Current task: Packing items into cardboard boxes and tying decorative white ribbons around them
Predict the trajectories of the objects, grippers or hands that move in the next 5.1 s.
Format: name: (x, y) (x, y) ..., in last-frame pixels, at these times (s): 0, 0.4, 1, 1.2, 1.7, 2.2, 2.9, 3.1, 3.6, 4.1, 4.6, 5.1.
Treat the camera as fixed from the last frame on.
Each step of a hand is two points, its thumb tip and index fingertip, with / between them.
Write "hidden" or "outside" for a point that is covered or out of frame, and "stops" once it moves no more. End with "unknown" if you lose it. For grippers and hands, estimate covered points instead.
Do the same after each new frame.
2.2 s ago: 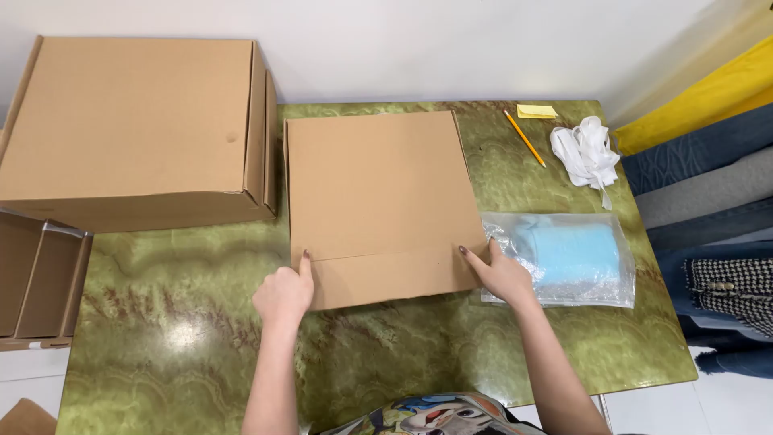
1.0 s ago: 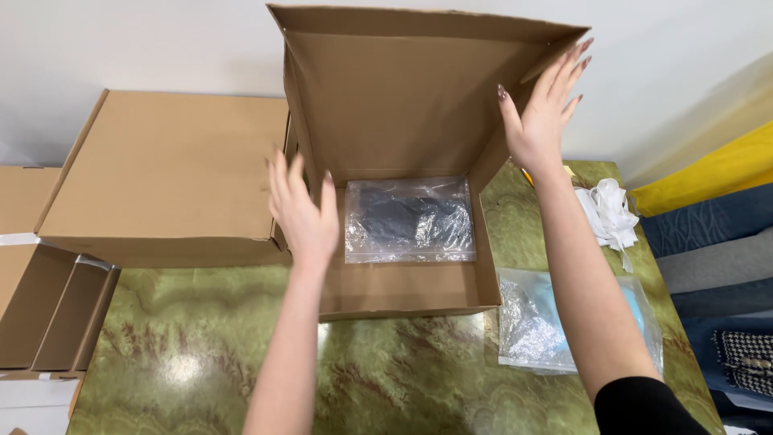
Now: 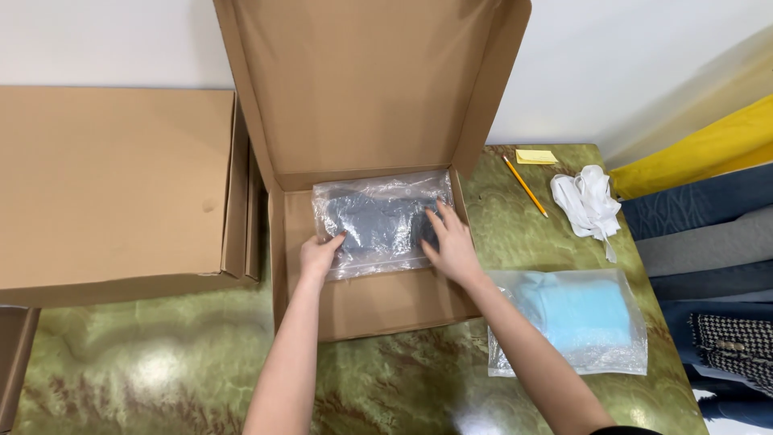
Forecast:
plain cardboard box with hinged lid: (372, 224) (372, 224) (372, 224) (372, 224) (372, 224) (372, 224) (372, 224) (372, 224) (372, 224) (376, 212) (400, 261) (393, 290)
dark garment in clear plastic bag: (383, 224) (382, 229) (367, 253) (369, 257) (507, 278) (580, 317) (587, 325) stops
left hand: (349, 236)/(335, 243) (345, 245)/(337, 244) (332, 263)/(310, 266) (320, 268)/(309, 267) (444, 293)/(432, 277) (546, 329)/(528, 313) (527, 359)/(508, 359) (476, 322)/(467, 322) (261, 125)/(220, 108) (263, 144)/(264, 145) (290, 279)/(271, 257) (257, 400)/(265, 349)
right hand: (423, 245)/(427, 212) (418, 234)/(437, 208) (408, 234)/(426, 225) (409, 242)/(419, 235) (574, 291)/(583, 273) (628, 317)/(654, 299) (603, 311)/(626, 293) (607, 284)/(631, 266) (490, 125)/(512, 114) (487, 133)/(480, 151) (502, 254)/(508, 225) (534, 348)/(525, 301)

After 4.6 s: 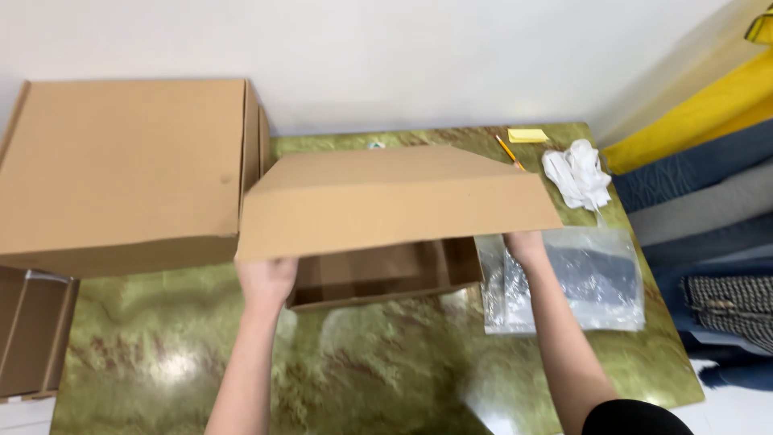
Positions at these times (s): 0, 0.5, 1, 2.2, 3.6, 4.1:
plain cardboard box with hinged lid: (389, 217) (384, 245) (378, 240) (392, 242) (399, 237) (398, 229)
left hand: (292, 236)/(275, 216) (266, 342)/(271, 295) (303, 333)/(276, 292) (203, 259)/(216, 216) (242, 222)/(238, 201) (253, 206)/(251, 184)
right hand: (484, 212)/(489, 187) (517, 298)/(506, 253) (464, 315)/(483, 262) (584, 202)/(567, 163) (551, 191)/(541, 177) (538, 197)/(525, 175)

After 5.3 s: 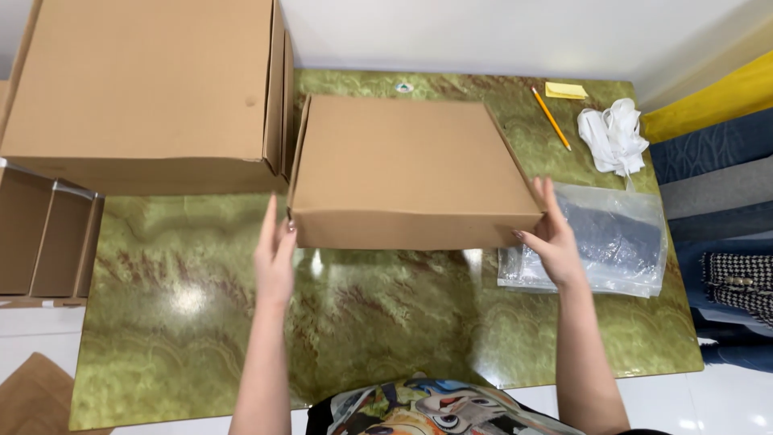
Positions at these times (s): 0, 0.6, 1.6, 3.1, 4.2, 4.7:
plain cardboard box with hinged lid: (408, 172) (396, 169) (416, 180) (103, 51) (110, 38) (110, 38)
left hand: (291, 228)/(270, 196) (371, 205)/(354, 176) (324, 211)/(305, 196) (87, 148)/(47, 152) (216, 217)/(184, 209) (280, 310)/(250, 290)
right hand: (513, 232)/(548, 179) (400, 205)/(410, 174) (506, 201)/(519, 193) (161, 127)/(204, 55) (290, 199)/(307, 158) (361, 295)/(372, 262)

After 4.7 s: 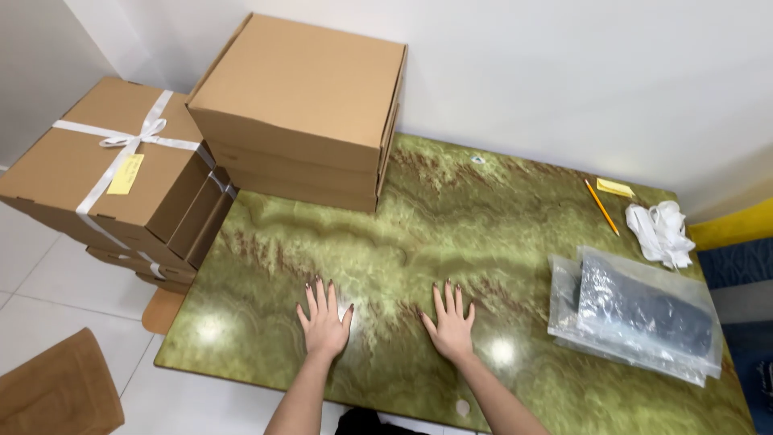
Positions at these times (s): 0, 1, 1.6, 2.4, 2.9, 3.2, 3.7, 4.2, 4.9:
cardboard gift box with ribbon: (111, 155) (111, 155) (111, 155) (111, 155) (112, 153) (115, 156) (85, 154) (29, 183) (119, 295)
white ribbon tied in a bow: (137, 140) (137, 140) (137, 140) (137, 140) (136, 144) (139, 146) (115, 141) (71, 170) (157, 270)
yellow handwritten note: (126, 174) (126, 174) (126, 174) (126, 174) (123, 178) (126, 180) (104, 179) (53, 218) (155, 327)
left hand: (352, 308)/(330, 285) (290, 364)/(284, 334) (205, 357)/(201, 325) outside outside/(11, 158) outside/(19, 156) outside outside outside/(17, 315)
right hand: (421, 314)/(436, 287) (336, 341)/(356, 313) (258, 324)/(288, 296) (132, 227)/(170, 214) (112, 186)/(159, 191) (117, 187)/(155, 194) (93, 191)/(142, 193) outside/(70, 220) (123, 368)/(181, 334)

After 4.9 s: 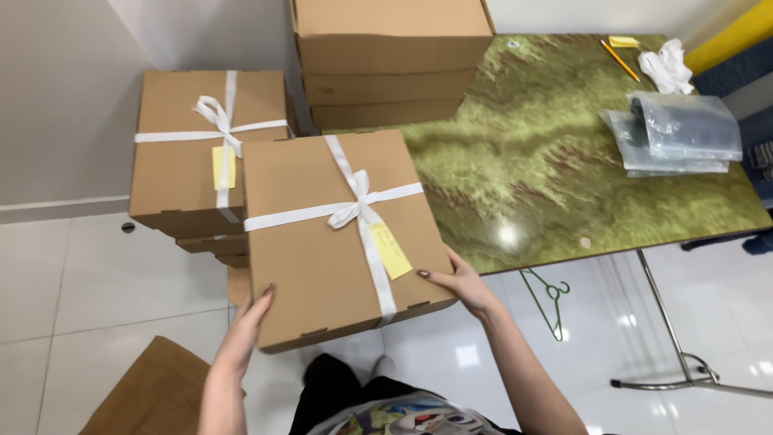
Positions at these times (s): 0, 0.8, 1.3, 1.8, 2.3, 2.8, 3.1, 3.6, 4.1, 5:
cardboard gift box with ribbon: (344, 236) (466, 200) (511, 173) (517, 180) (520, 179) (539, 189) (524, 169) stops
white ribbon tied in a bow: (360, 205) (493, 174) (546, 151) (559, 148) (550, 146) (566, 149) (567, 141) stops
yellow handwritten note: (390, 250) (516, 215) (575, 180) (587, 178) (590, 160) (600, 135) (587, 141) (588, 140) (597, 112) (630, 80)
left hand: (271, 290)/(272, 280) (454, 212)/(419, 215) (541, 207)/(496, 214) (506, 120)/(489, 108) (489, 149)/(467, 143) (540, 178)/(517, 196) (546, 131)/(529, 145) (591, 130)/(581, 119) (596, 112)/(590, 113) (637, 72)/(636, 80)
right hand: (424, 274)/(425, 244) (558, 218)/(556, 217) (634, 165)/(632, 161) (642, 172)/(647, 193) (635, 140)/(647, 152) (623, 114)/(631, 111) (611, 132)/(609, 114) (606, 133)/(604, 126) (630, 98)/(629, 91) (657, 75)/(657, 76)

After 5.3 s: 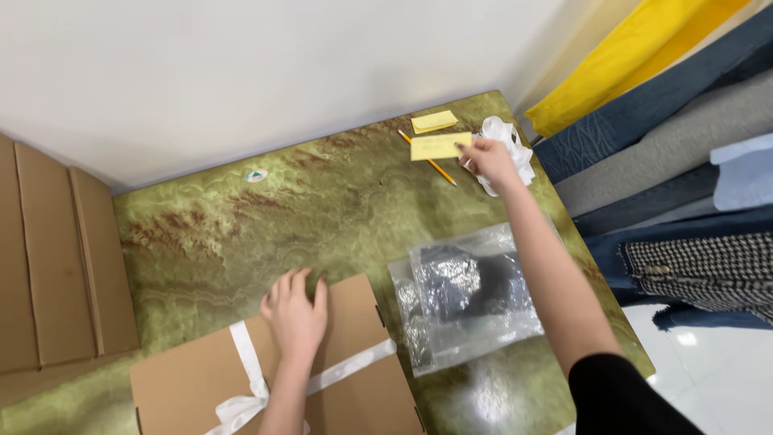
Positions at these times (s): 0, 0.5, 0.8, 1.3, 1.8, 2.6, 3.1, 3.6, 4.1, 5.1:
white ribbon tied in a bow: (251, 406) (251, 406) (251, 406) (251, 406) (251, 406) (255, 410) (258, 409) (250, 418) (243, 433) (257, 420)
yellow handwritten note: (440, 146) (435, 120) (434, 127) (430, 125) (427, 136) stops
left hand: (321, 282)/(310, 272) (312, 279)/(303, 270) (311, 276)/(304, 269) (309, 277)/(303, 274) (223, 335)/(219, 327) outside/(175, 419) outside/(172, 417) unknown
right hand: (461, 147)/(459, 152) (449, 115)/(458, 122) (448, 124)/(460, 130) (447, 109)/(456, 105) (354, 318)/(348, 311) (286, 374)/(287, 379) (338, 282)/(337, 287) (255, 410)/(268, 383) (234, 346)/(242, 352) (286, 409)/(286, 406)

